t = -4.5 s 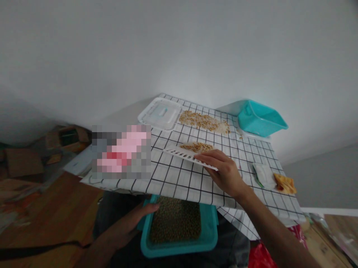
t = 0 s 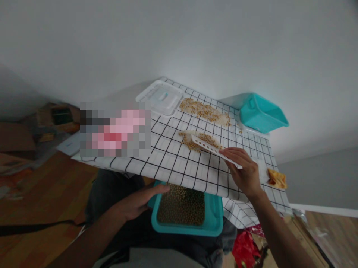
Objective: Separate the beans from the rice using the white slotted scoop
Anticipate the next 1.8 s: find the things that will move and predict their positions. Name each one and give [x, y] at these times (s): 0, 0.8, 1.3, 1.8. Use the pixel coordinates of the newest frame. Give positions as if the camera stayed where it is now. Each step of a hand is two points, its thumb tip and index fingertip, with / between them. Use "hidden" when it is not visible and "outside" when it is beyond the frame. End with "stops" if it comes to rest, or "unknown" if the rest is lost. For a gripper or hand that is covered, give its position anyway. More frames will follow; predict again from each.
white slotted scoop: [214, 151] [213, 169] [205, 176] [202, 199]
right hand: [226, 162]/[221, 153] [227, 180]/[220, 170] [220, 191]/[213, 179] [218, 212]/[209, 199]

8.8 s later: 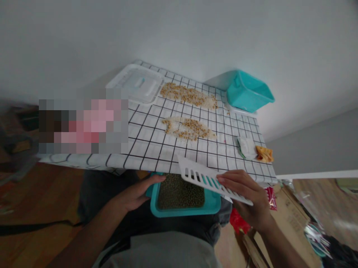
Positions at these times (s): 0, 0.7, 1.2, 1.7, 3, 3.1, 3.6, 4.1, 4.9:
white slotted scoop: [211, 179] [181, 157] [195, 128] [206, 110] [208, 128] [206, 129] [206, 138] [220, 140] [236, 149]
teal container of beans: [185, 195] [184, 196] [183, 195] [185, 197] [187, 196] [187, 196] [187, 196] [189, 196] [194, 195]
left hand: [165, 178]/[168, 180] [162, 178]/[166, 178] [163, 177]/[167, 178] [164, 178]/[168, 179] [166, 178]/[170, 180] [167, 178]/[170, 181] [168, 178]/[170, 181] [169, 178]/[172, 179] [174, 177]/[178, 181]
right hand: [226, 193]/[219, 181] [198, 167]/[187, 159] [208, 135]/[205, 132] [216, 110]/[212, 108] [218, 133]/[214, 130] [217, 136]/[212, 133] [219, 145]/[212, 139] [229, 149]/[225, 145] [243, 156]/[239, 152]

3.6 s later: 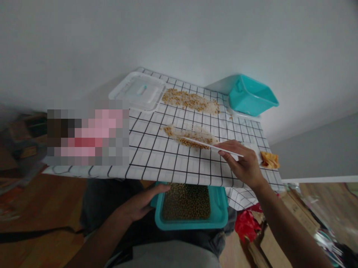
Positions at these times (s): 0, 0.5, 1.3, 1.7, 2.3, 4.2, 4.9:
white slotted scoop: [209, 146] [224, 148] [240, 156] [241, 161] [240, 180] [239, 148] [239, 160]
teal container of beans: [191, 205] [192, 206] [198, 205] [198, 203] [199, 203] hidden [198, 203]
left hand: [171, 186]/[173, 190] [171, 186]/[175, 187] [177, 186]/[181, 189] [178, 185]/[182, 186] [180, 184]/[182, 186] unknown
right hand: [223, 154]/[216, 148] [233, 156]/[229, 152] [248, 164]/[244, 160] [250, 169]/[245, 164] [252, 191]/[246, 182] [248, 156]/[244, 151] [249, 170]/[244, 164]

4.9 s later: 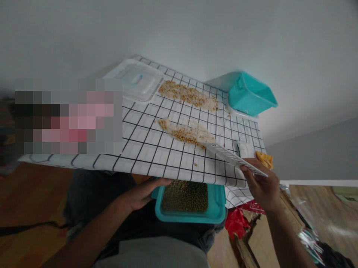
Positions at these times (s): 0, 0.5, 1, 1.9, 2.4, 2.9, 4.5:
white slotted scoop: [233, 159] [236, 169] [234, 184] [225, 172] [240, 144] [239, 151] [227, 194]
right hand: [243, 169]/[238, 163] [244, 179]/[239, 172] [244, 194]/[237, 186] [237, 184]/[232, 175] [248, 155]/[245, 150] [248, 161]/[244, 155] [241, 206]/[235, 196]

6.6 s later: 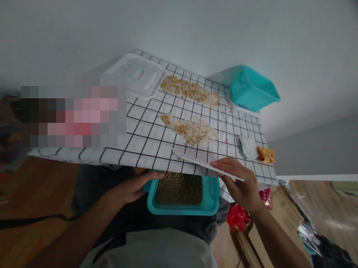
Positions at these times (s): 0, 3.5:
left hand: [165, 174]/[168, 177] [157, 172]/[158, 175]
right hand: [220, 175]/[213, 166] [220, 168]/[212, 159]

